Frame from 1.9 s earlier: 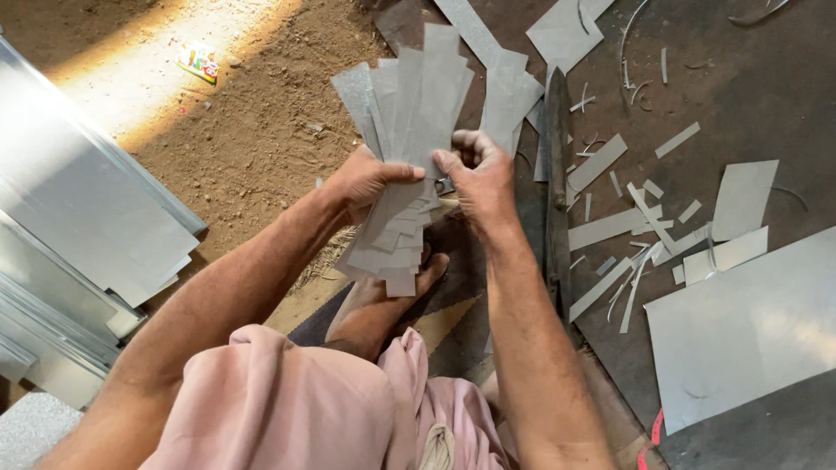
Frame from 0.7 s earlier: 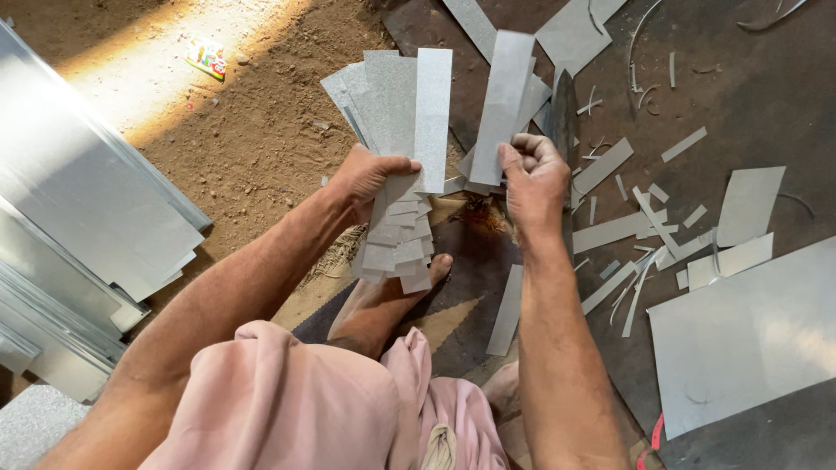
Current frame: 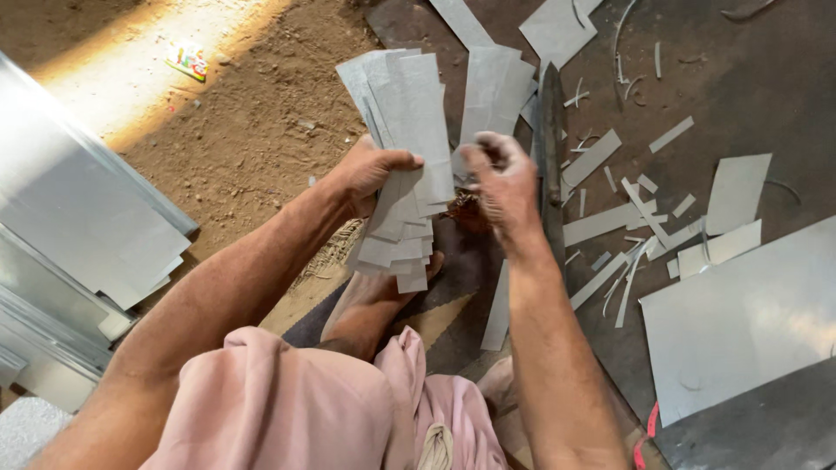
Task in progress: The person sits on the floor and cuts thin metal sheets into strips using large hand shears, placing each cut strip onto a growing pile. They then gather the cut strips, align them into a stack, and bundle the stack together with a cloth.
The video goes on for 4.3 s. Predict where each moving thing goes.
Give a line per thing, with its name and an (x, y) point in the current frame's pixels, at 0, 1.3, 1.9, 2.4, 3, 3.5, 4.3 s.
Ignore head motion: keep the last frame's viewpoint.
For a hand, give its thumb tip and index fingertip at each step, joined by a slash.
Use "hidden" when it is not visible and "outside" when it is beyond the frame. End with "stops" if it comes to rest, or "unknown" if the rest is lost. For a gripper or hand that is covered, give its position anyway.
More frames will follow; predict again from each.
left hand: (419, 161)/(426, 155) (423, 157)/(433, 140) (408, 153)/(419, 144) (410, 158)/(421, 154) (395, 135)/(413, 132) (420, 150)/(422, 150) (407, 151)/(416, 150)
right hand: (469, 155)/(477, 144) (487, 154)/(491, 146) (494, 149)/(508, 151) (493, 156)/(491, 158) (479, 158)/(478, 153) (451, 168)/(454, 168) (491, 154)/(508, 143)

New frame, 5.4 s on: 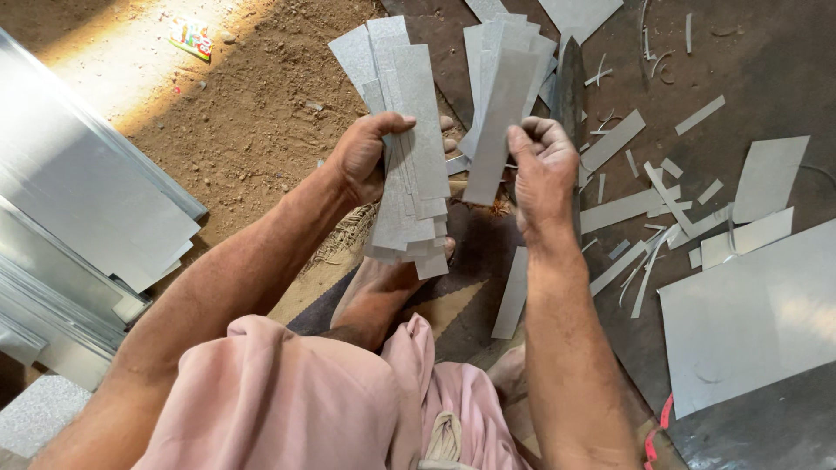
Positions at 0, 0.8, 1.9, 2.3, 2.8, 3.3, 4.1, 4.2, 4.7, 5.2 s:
fanned bunch of metal strips: (410, 146) (417, 146) (413, 150) (416, 154) (421, 161) (416, 163) (416, 165) (423, 168) (415, 173) (416, 172)
left hand: (414, 123)/(440, 123) (416, 122)/(433, 123) (426, 130)/(428, 129) (428, 132)/(432, 135) (432, 136)/(435, 125) (434, 144)/(434, 130) (409, 123)/(431, 118) (419, 131)/(430, 127) (425, 147)/(427, 143) (426, 142)/(429, 148)
right hand: (513, 128)/(517, 122) (466, 158)/(478, 152) (487, 146)/(488, 146) (463, 156)/(461, 149) (445, 170)/(451, 168) (462, 171)/(480, 146) (503, 139)/(519, 126) (479, 155)/(510, 138) (488, 146)/(496, 135) (492, 142)/(494, 136)

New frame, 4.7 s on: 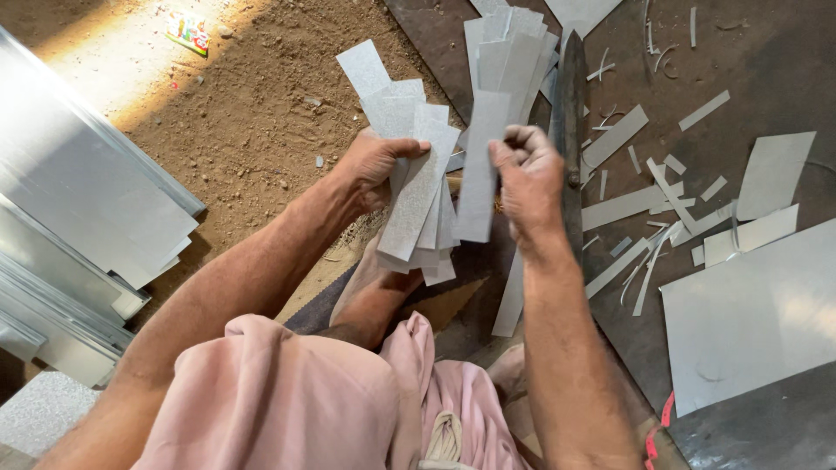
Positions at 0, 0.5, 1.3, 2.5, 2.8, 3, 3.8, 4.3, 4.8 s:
left hand: (425, 144)/(427, 140) (427, 139)/(430, 145) (418, 133)/(426, 130) (416, 135)/(418, 119) (425, 139)/(417, 128) (418, 143)/(417, 124) (413, 127)/(425, 127) stops
right hand: (489, 143)/(498, 132) (493, 139)/(495, 132) (530, 109)/(538, 94) (519, 114)/(529, 105) (453, 172)/(459, 171) (493, 137)/(495, 135) (527, 115)/(545, 105) (505, 127)/(510, 119) (474, 148)/(479, 148)

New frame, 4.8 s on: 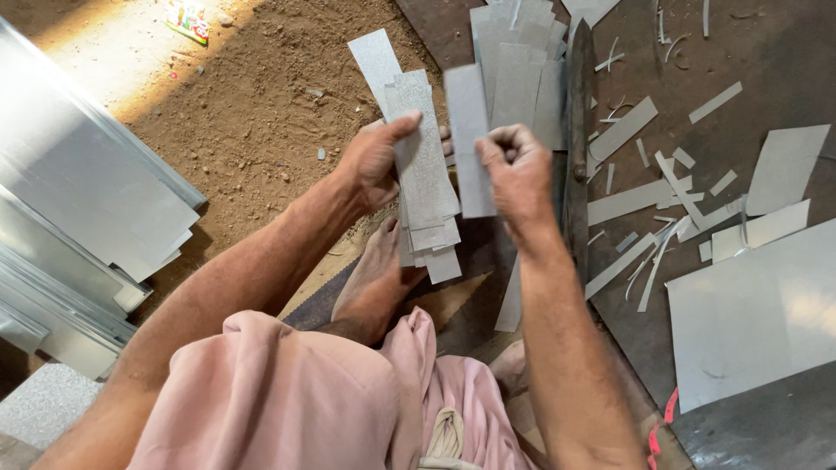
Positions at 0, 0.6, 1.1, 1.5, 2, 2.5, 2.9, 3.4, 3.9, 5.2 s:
fanned bunch of metal strips: (421, 159) (423, 161) (424, 163) (427, 161) (431, 162) (428, 164) (422, 161) (431, 156) (431, 157) (436, 167)
left hand: (417, 117)/(427, 120) (413, 113)/(429, 122) (434, 133)/(431, 127) (429, 125)/(427, 120) (414, 119)/(431, 124) (421, 120)/(428, 121) (422, 108)/(429, 114) (427, 123)/(429, 114) (421, 118)/(433, 113) (444, 139)/(445, 133)
right hand: (477, 142)/(482, 142) (482, 146)/(485, 141) (460, 151)/(464, 147) (493, 136)/(508, 129) (488, 144)/(511, 135) (522, 118)/(527, 114) (473, 162)/(471, 162) (477, 153)/(488, 148) (512, 131)/(536, 117) (483, 133)/(495, 124)

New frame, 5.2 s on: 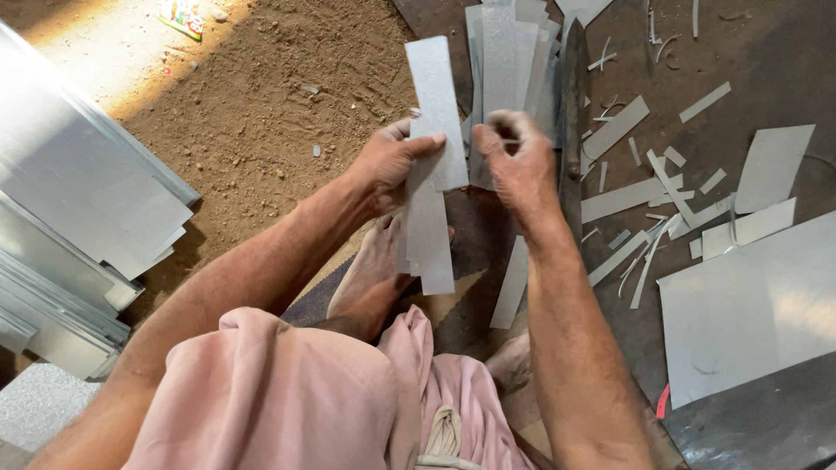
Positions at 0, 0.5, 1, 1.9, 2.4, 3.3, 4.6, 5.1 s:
fanned bunch of metal strips: (431, 167) (428, 182) (426, 159) (428, 181) (428, 177) (398, 197) hidden hidden
stack of metal strips: (512, 76) (512, 76) (512, 76) (512, 76) (512, 76) (512, 76) (507, 61) (509, 38)
left hand: (439, 139)/(440, 133) (417, 113)/(430, 107) (425, 132)/(440, 113) (430, 143)/(442, 142) (429, 145)/(440, 128) (407, 131)/(411, 129) (460, 122)/(471, 104) (423, 92)/(422, 70)
right hand: (479, 133)/(491, 124) (473, 169)/(485, 155) (490, 148)/(488, 148) (520, 114)/(515, 113) (452, 180)/(447, 174) (479, 154)/(474, 154) (466, 126)/(501, 119) (494, 123)/(522, 101)

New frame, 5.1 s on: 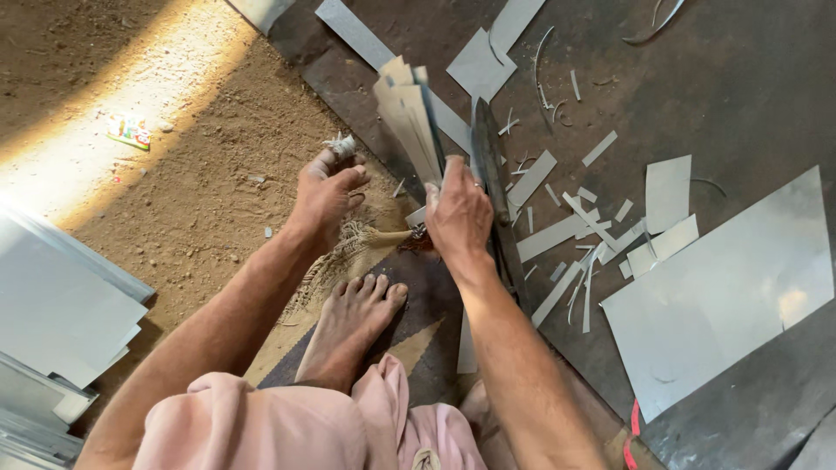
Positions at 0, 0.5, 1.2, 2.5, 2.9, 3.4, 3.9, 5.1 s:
stack of metal strips: (415, 133) (402, 170) (361, 232) (418, 41) (415, 69) (365, 85) (405, 69) (1, 341)
single metal strip: (466, 345) (466, 345) (469, 318) hidden hidden hidden hidden hidden
left hand: (360, 170)/(358, 150) (370, 161)/(393, 155) (382, 185)/(386, 187) (413, 98)/(413, 31) (421, 106)/(434, 51) (346, 119)/(318, 56) (412, 127)/(438, 83) (82, 264)/(54, 236)
right hand: (429, 187)/(449, 167) (408, 212)/(411, 198) (463, 294)/(475, 292) (396, 116)/(405, 104) (370, 87)/(384, 63) (404, 133)/(398, 114) (375, 112)/(387, 80) (221, 289)/(242, 260)

